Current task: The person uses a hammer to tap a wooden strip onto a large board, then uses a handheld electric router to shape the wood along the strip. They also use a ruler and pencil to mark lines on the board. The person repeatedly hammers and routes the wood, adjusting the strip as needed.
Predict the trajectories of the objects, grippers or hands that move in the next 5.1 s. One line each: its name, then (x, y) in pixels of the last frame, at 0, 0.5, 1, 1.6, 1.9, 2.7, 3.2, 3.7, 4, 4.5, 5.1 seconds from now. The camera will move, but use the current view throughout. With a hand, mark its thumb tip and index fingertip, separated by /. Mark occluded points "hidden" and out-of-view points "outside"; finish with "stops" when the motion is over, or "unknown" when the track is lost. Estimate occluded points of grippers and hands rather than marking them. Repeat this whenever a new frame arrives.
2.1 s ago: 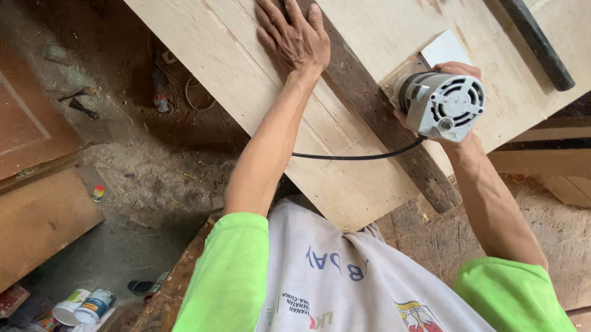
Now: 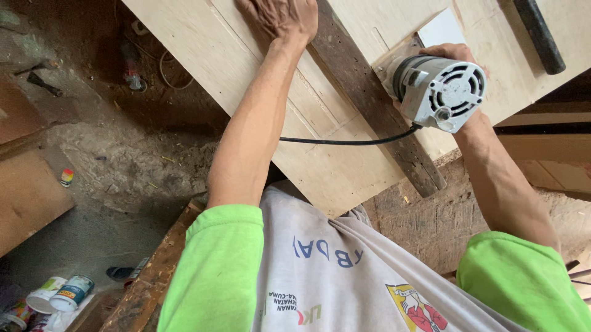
gray handheld electric router: (438, 90) (437, 96) (405, 44) outside outside outside outside outside outside outside outside
right hand: (398, 101)/(433, 57) (398, 98)/(430, 59) (377, 59)/(397, 18) (341, 11)/outside outside outside outside outside outside outside outside

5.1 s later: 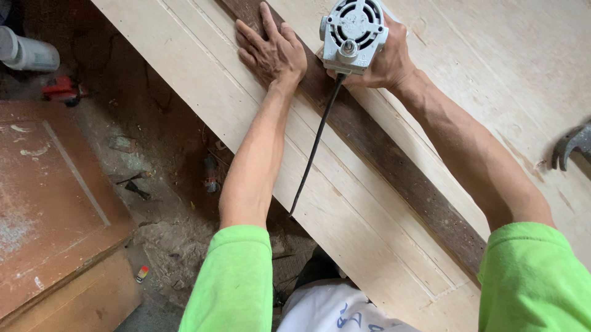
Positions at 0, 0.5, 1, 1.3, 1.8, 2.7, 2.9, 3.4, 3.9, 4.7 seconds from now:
gray handheld electric router: (354, 34) (337, 16) outside outside outside outside outside outside outside outside
left hand: (283, 27)/(261, 4) (274, 15)/outside outside outside outside outside outside outside outside outside
right hand: (328, 75)/(341, 23) (315, 60)/(326, 11) (301, 38)/outside (292, 26)/outside outside outside outside outside outside outside

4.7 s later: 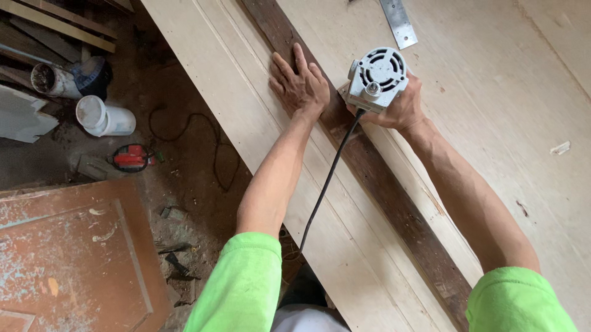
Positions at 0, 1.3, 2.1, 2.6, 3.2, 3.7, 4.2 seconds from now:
gray handheld electric router: (377, 80) (345, 29) (335, 8) (346, 17) (358, 27) (377, 65) (336, 27)
left hand: (311, 64)/(294, 44) (283, 28)/(270, 7) (280, 20)/outside (282, 19)/(269, 2) (276, 12)/outside outside outside
right hand: (349, 111)/(365, 75) (321, 61)/(335, 28) (316, 43)/(329, 11) unknown

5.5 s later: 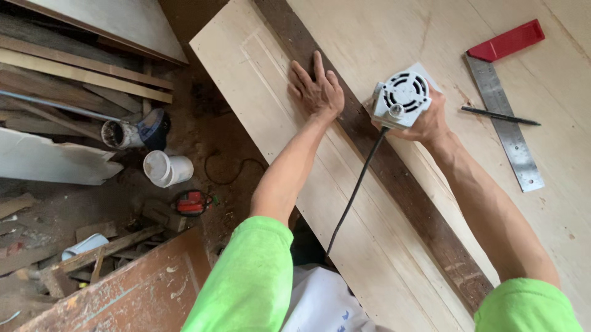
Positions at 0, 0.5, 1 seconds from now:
gray handheld electric router: (401, 98) (376, 72) (364, 57)
left hand: (329, 70)/(315, 53) (309, 49)/(296, 29) (297, 33)/(284, 14)
right hand: (377, 119)/(386, 94) (356, 93)/(371, 58) (346, 76)/(357, 44)

